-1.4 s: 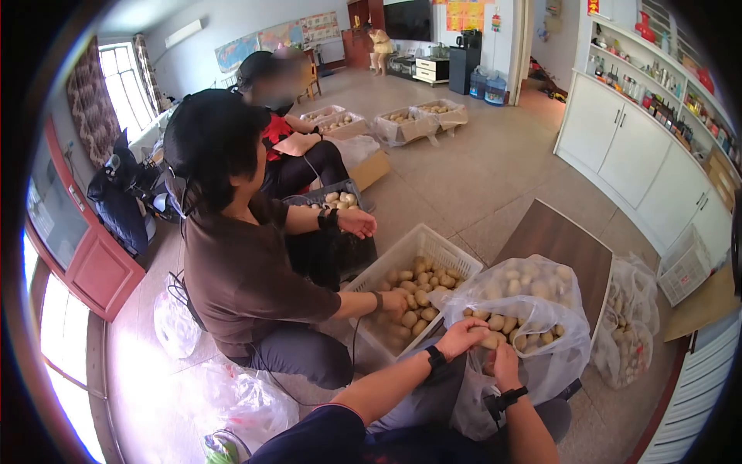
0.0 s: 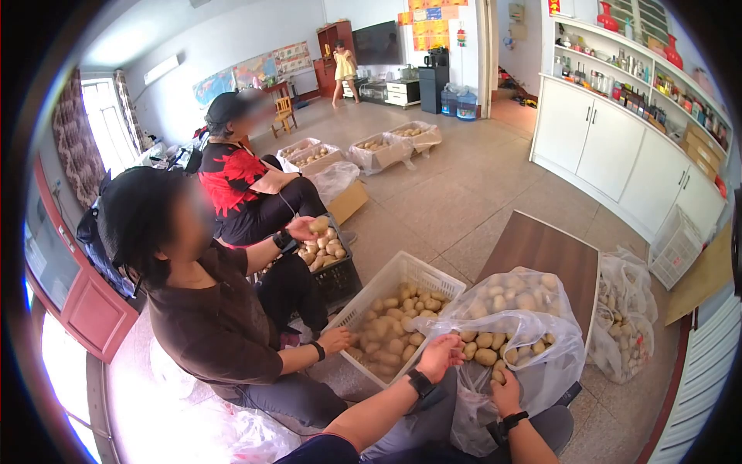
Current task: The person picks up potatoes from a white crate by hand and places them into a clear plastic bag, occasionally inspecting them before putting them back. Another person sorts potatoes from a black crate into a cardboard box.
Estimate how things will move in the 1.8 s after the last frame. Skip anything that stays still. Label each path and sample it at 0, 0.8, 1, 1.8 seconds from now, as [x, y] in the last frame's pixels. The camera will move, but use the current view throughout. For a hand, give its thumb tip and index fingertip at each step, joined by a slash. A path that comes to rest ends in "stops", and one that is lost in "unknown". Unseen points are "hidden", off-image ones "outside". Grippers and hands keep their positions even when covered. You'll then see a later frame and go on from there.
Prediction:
light brown potato: [499, 374] [473, 368] [472, 363] hidden
left hand: [452, 340]/[456, 339] [474, 359]/[479, 356] [472, 358]/[477, 355] [403, 341]/[398, 336]
right hand: [494, 380]/[500, 371] [482, 356]/[472, 375] [485, 362]/[480, 373] [492, 385]/[498, 367]

